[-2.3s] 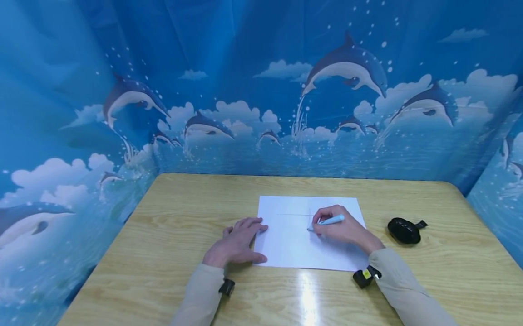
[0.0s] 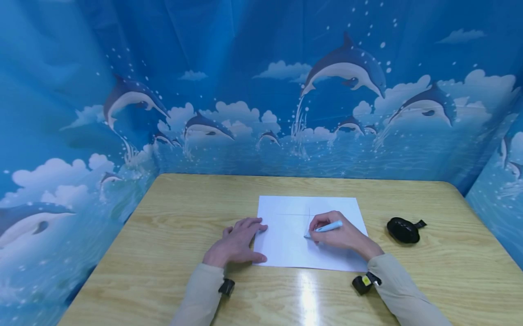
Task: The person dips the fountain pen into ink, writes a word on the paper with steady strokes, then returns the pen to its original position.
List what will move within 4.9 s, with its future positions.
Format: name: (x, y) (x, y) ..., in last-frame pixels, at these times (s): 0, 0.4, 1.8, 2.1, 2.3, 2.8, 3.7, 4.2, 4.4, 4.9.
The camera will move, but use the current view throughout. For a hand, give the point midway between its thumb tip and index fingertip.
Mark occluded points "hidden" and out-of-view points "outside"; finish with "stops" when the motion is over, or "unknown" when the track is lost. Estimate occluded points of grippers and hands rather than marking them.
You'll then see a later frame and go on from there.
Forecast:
light blue pen: (325, 228) (324, 229) (320, 234) (320, 235) (319, 235) (317, 237) (313, 240) (310, 242) (309, 241) (322, 230)
right hand: (309, 236) (308, 238) (304, 242) (303, 243) (303, 244) (302, 246) (297, 250) (295, 251) (295, 252) (306, 235)

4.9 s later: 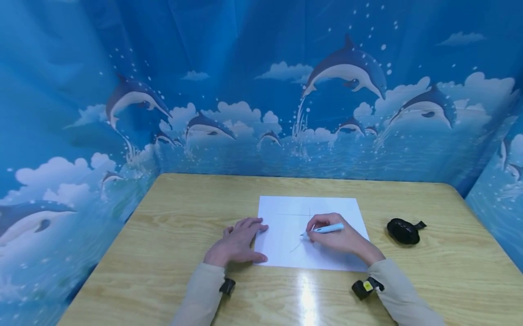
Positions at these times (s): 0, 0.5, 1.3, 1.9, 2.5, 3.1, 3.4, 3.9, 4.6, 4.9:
light blue pen: (323, 230) (332, 218) (329, 216) (328, 216) (329, 217) (331, 219) (332, 220) (333, 223) (336, 226) (337, 226)
right hand: (306, 235) (317, 217) (315, 216) (315, 216) (316, 217) (317, 220) (318, 222) (319, 224) (321, 228) (321, 229)

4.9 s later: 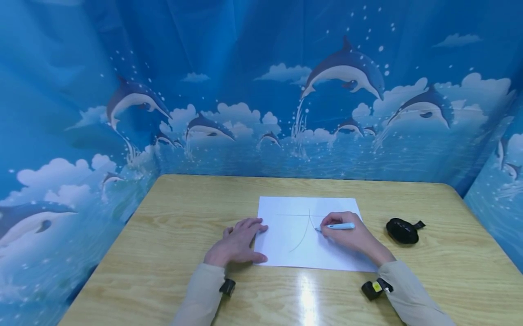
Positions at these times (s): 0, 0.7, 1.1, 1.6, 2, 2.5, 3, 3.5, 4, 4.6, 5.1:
light blue pen: (336, 226) (338, 230) (340, 231) (342, 234) (344, 236) (347, 238) (349, 240) (352, 242) (355, 244) (357, 245) (359, 246)
right hand: (321, 229) (323, 232) (325, 234) (326, 237) (327, 238) (329, 241) (331, 243) (334, 246) (337, 248) stops

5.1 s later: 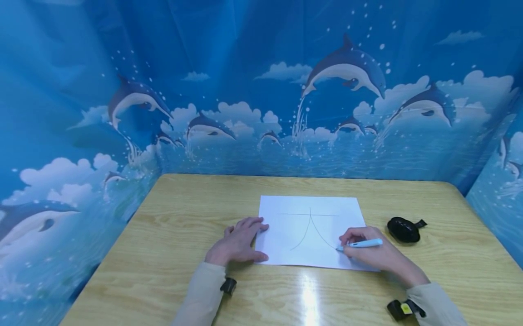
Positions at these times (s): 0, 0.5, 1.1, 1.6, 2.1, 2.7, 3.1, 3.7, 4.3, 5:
light blue pen: (360, 244) (367, 235) (386, 232) (403, 233) (423, 234) (432, 238) (435, 239) (435, 236) (436, 237) (430, 237)
right hand: (341, 248) (347, 234) (372, 226) (392, 229) (419, 231) (431, 234) (438, 238) (440, 237) (441, 240) (436, 242)

